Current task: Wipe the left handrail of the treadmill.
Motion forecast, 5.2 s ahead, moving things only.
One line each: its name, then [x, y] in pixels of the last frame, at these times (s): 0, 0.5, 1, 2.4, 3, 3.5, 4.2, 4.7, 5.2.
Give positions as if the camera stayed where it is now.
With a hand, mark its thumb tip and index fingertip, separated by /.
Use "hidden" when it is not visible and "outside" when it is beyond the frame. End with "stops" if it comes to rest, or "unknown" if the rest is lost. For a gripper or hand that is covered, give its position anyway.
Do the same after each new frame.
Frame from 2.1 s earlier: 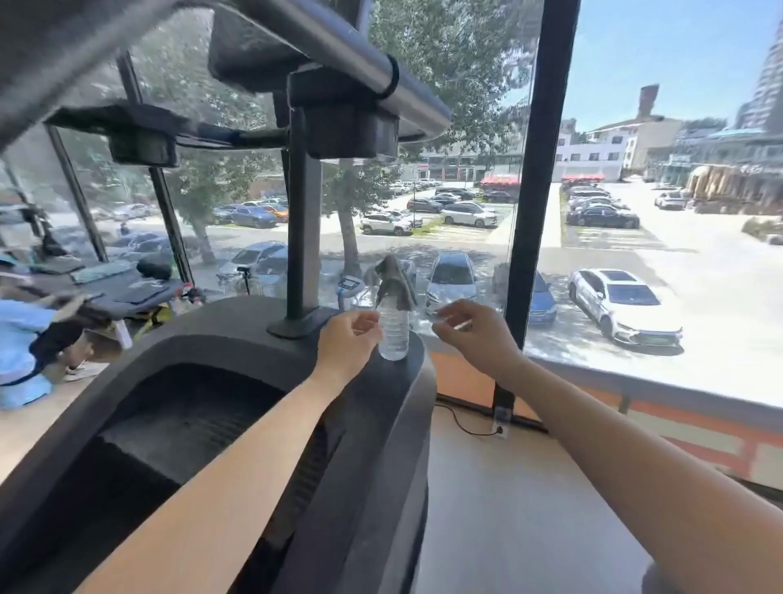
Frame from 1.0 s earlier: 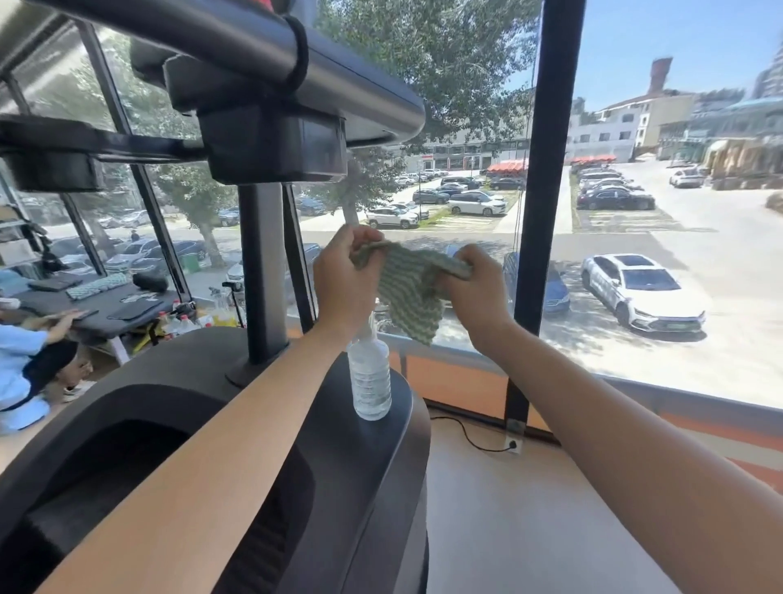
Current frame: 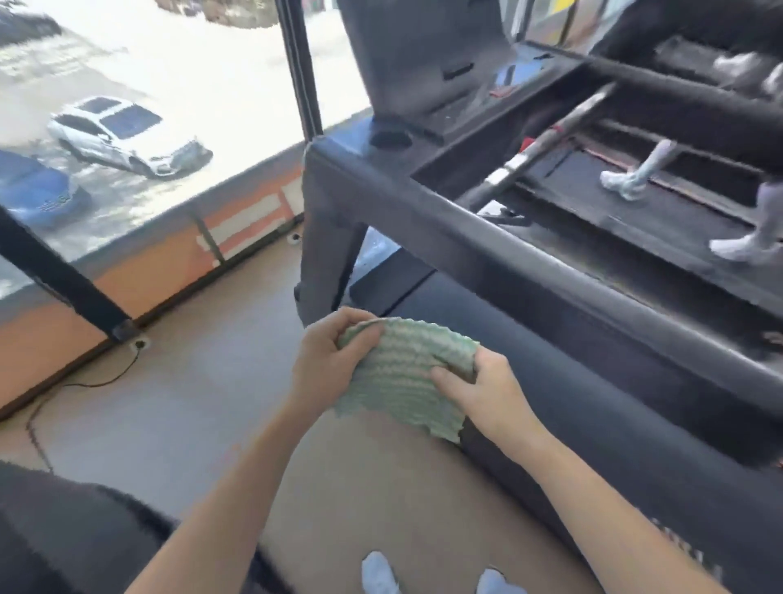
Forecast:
green striped cleaning cloth: [403, 374] [709, 432] outside [735, 357] outside [749, 340] [559, 237] [672, 287] [599, 271]
left hand: [377, 329]/[378, 332] [628, 371]/[632, 371] [694, 346]/[689, 325] [682, 325]/[664, 311] [774, 379]/[699, 358] [700, 346]/[622, 366] [543, 246]/[494, 270] [680, 325]/[625, 340] [573, 296]/[532, 317]
right hand: [436, 373]/[425, 356] [724, 431]/[771, 449] outside [719, 357]/[666, 324] outside/[719, 366] [732, 340]/[667, 310] [552, 252]/[513, 229] [687, 316]/[629, 296] [591, 282]/[549, 269]

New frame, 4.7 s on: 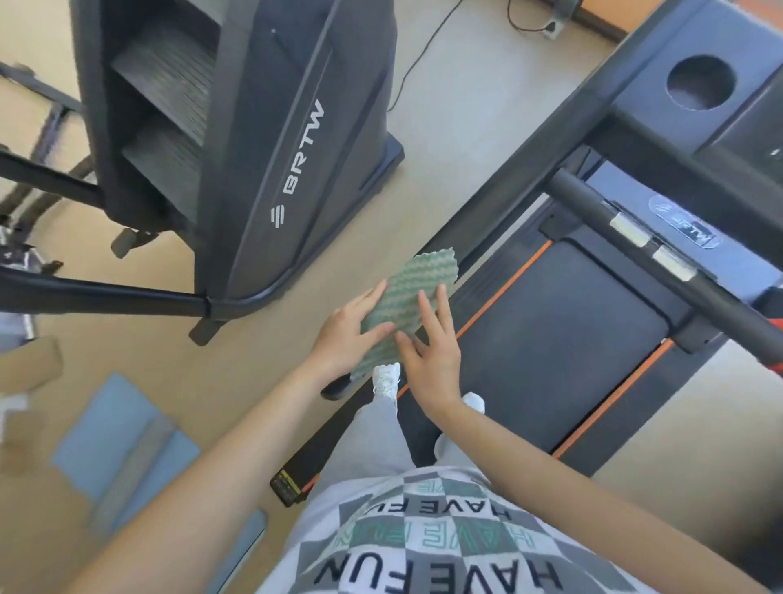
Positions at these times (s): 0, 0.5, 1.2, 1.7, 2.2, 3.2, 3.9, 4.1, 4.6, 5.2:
green striped cleaning cloth: [406, 304] [437, 263] [351, 351] [369, 338] [396, 333] [509, 219] [514, 213] [497, 231] [408, 322] [356, 364]
left hand: [392, 324]/[385, 282] [429, 256]/[426, 238] [330, 355]/[339, 340] [346, 335]/[354, 327] [379, 353]/[384, 321] [508, 227]/[532, 184] [516, 218]/[544, 172] [492, 240]/[520, 192] [396, 336]/[407, 292] [334, 372]/[333, 343]
right hand: [402, 337]/[420, 293] [439, 270]/[450, 232] [350, 349]/[353, 330] [363, 317]/[373, 301] [390, 361]/[410, 331] [513, 207]/[530, 187] [529, 195]/[528, 182] [499, 224]/[517, 207] [402, 335]/[438, 301] [382, 380]/[384, 351]

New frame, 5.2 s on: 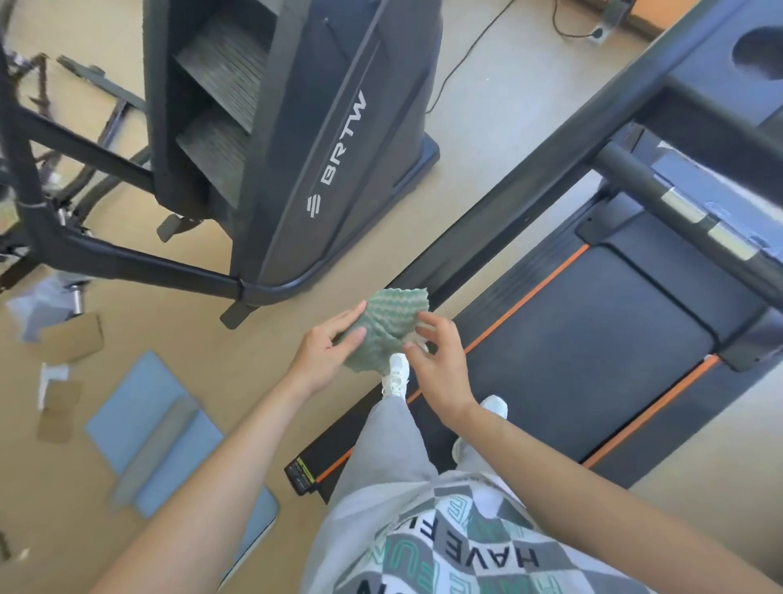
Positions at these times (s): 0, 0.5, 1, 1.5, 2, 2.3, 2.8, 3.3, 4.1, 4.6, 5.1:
green striped cleaning cloth: [387, 327] [362, 331] [354, 339] [411, 280] [456, 244] [518, 191] [532, 183] [564, 142] [586, 125] [542, 165] [617, 109]
left hand: [364, 333]/[364, 305] [349, 311]/[367, 330] [345, 342]/[357, 331] [401, 272]/[419, 267] [455, 224]/[463, 219] [513, 175]/[519, 175] [528, 169]/[534, 170] [557, 143]/[565, 134] [582, 108]/[595, 101] [539, 155]/[545, 152] [609, 111]/[605, 87]
right hand: [411, 343]/[415, 315] [366, 324]/[374, 298] [352, 351]/[350, 321] [414, 285]/[434, 244] [448, 249]/[484, 214] [520, 199]/[549, 157] [551, 179]/[561, 139] [584, 125]/[592, 99] [606, 83]/[618, 65] [565, 139]/[562, 123] [623, 161]/[640, 126]

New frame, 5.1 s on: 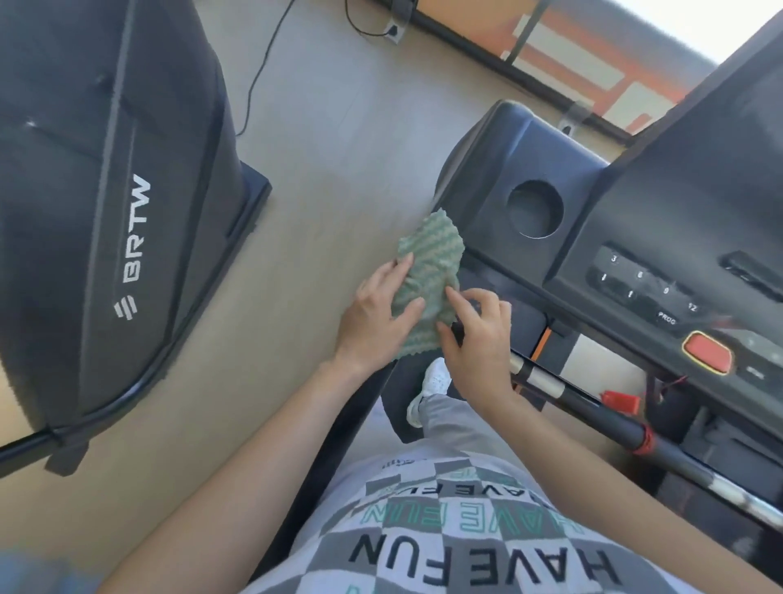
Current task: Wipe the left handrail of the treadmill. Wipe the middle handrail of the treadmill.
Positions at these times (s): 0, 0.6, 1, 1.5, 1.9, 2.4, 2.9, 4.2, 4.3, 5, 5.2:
green striped cleaning cloth: [428, 279] [444, 274] [423, 297] [435, 281] [433, 299] [427, 312] [466, 340] [592, 415] [586, 410] [478, 345] [503, 361]
left hand: [421, 300]/[412, 256] [441, 270]/[459, 231] [412, 327]/[408, 300] [432, 309]/[430, 262] [434, 302]/[429, 270] [413, 336]/[428, 298] [423, 344]/[456, 310] [562, 422]/[579, 397] [550, 413]/[576, 391] [434, 339]/[451, 320] [465, 365]/[485, 337]
right hand: [446, 324]/[453, 289] [447, 303]/[452, 260] [428, 318]/[437, 300] [434, 309]/[436, 302] [447, 323]/[446, 300] [429, 340]/[439, 288] [504, 367]/[497, 369] [613, 433]/[618, 410] [600, 432]/[614, 408] [486, 375]/[502, 340] [521, 385]/[529, 355]

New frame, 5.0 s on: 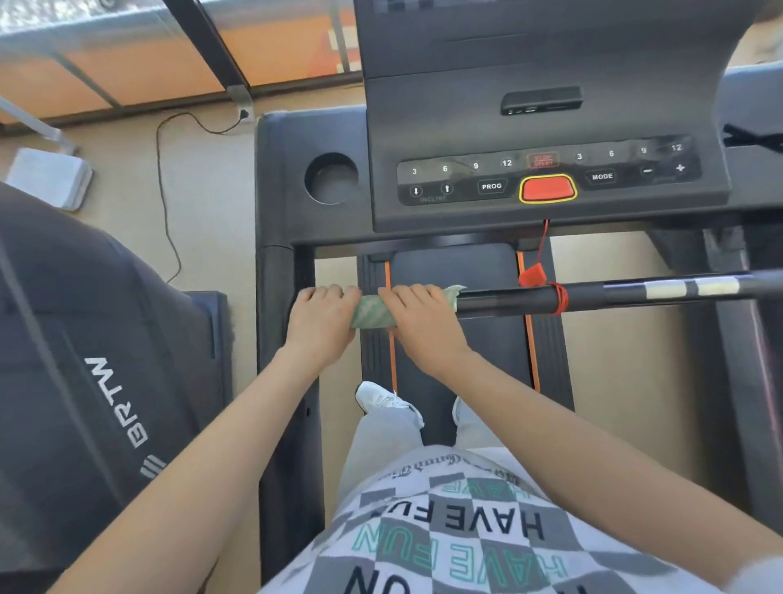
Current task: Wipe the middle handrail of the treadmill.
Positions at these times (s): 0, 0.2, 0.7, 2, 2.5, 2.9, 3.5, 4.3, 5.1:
green striped cleaning cloth: [377, 311] [402, 311] [499, 312] [532, 299] [512, 303] [396, 312] [428, 310] [612, 301] [669, 294]
left hand: [340, 331]/[342, 307] [378, 335]/[378, 302] [456, 300]/[468, 292] [549, 284]/[551, 274] [491, 280]/[490, 283] [365, 287]/[369, 291] [415, 313]/[421, 292] [611, 283]/[609, 282] [673, 286]/[661, 286]
right hand: [401, 331]/[389, 295] [426, 321]/[413, 292] [504, 336]/[505, 321] [539, 325]/[532, 316] [512, 314]/[504, 307] [396, 328]/[388, 323] [433, 326]/[429, 314] [616, 303]/[603, 294] [681, 298]/[670, 292]

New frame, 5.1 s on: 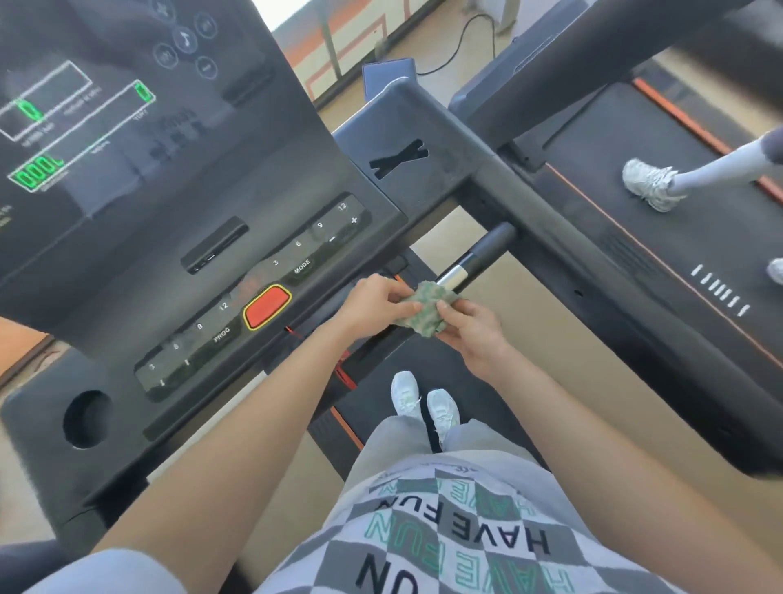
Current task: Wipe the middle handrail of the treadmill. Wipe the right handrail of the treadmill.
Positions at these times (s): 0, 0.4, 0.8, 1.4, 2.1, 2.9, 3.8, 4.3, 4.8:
green striped cleaning cloth: [427, 307] [478, 266] [486, 256] [479, 265] [472, 269] [503, 237] [536, 185] [524, 192] [506, 183]
left hand: [421, 303]/[418, 305] [467, 262]/[473, 253] [490, 240]/[489, 237] [473, 258]/[474, 257] [458, 266]/[460, 268] [501, 221]/[497, 218] [486, 209]/[481, 215] [508, 182]/[503, 181] [498, 190]/[504, 214]
right hand: [437, 305]/[432, 302] [485, 268]/[482, 264] [497, 257]/[491, 252] [482, 273]/[477, 266] [480, 273]/[489, 273] [518, 245]/[517, 237] [560, 166]/[539, 142] [521, 146]/[540, 174] [510, 183]/[504, 157]

